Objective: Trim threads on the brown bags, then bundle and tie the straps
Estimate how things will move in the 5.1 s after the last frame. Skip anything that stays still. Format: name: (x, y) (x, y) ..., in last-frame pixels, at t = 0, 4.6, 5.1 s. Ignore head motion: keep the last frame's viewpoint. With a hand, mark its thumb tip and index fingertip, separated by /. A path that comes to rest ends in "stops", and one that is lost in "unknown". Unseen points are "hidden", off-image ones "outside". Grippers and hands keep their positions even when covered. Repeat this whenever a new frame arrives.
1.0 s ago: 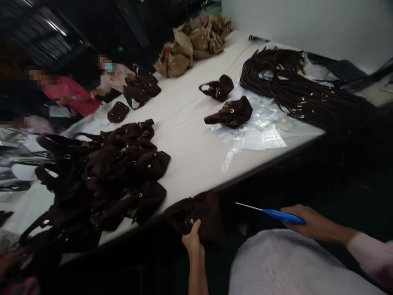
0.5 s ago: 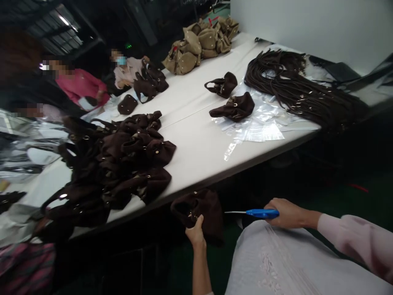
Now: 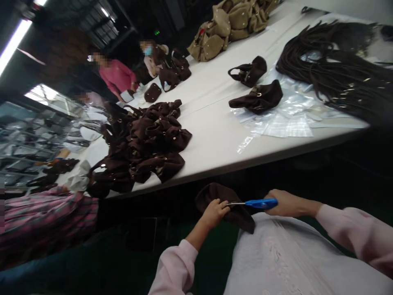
small brown suede handbag: (260, 98) (208, 185) (199, 195)
blue long-nozzle lighter: (258, 203) hidden (260, 211)
left hand: (227, 214)/(232, 216) (209, 173)/(201, 172) (198, 193)/(192, 192)

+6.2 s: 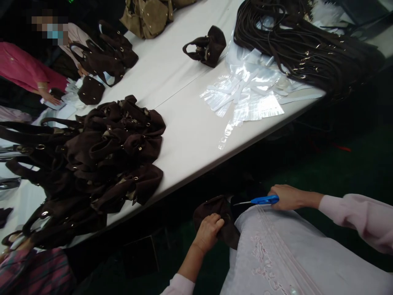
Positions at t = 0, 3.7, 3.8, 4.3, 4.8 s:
small brown suede handbag: (208, 48) hidden (199, 167) (213, 203) (256, 212)
blue long-nozzle lighter: (262, 200) (288, 171) (280, 191) (284, 186) (305, 196)
right hand: (275, 202)/(280, 202) (298, 168)/(305, 168) (293, 190)/(301, 191) (293, 193)/(300, 197) (320, 196)/(331, 196)

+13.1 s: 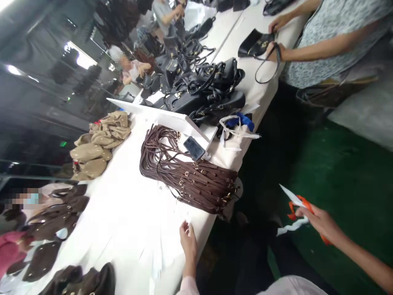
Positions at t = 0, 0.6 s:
left hand: (190, 224)/(188, 222) (164, 212)/(167, 208)

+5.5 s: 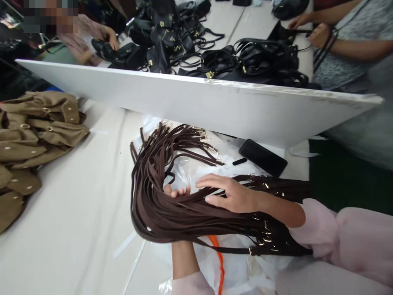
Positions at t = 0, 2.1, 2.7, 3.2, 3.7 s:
bundle of brown straps: (193, 209) hidden (205, 238) (219, 250) (236, 264)
white tie strip: hidden hidden (187, 160) (142, 198) (78, 270)
right hand: (208, 202)/(196, 192) (207, 177)/(201, 186) (190, 170)/(189, 176) (134, 220)/(140, 220) (82, 282)/(115, 272)

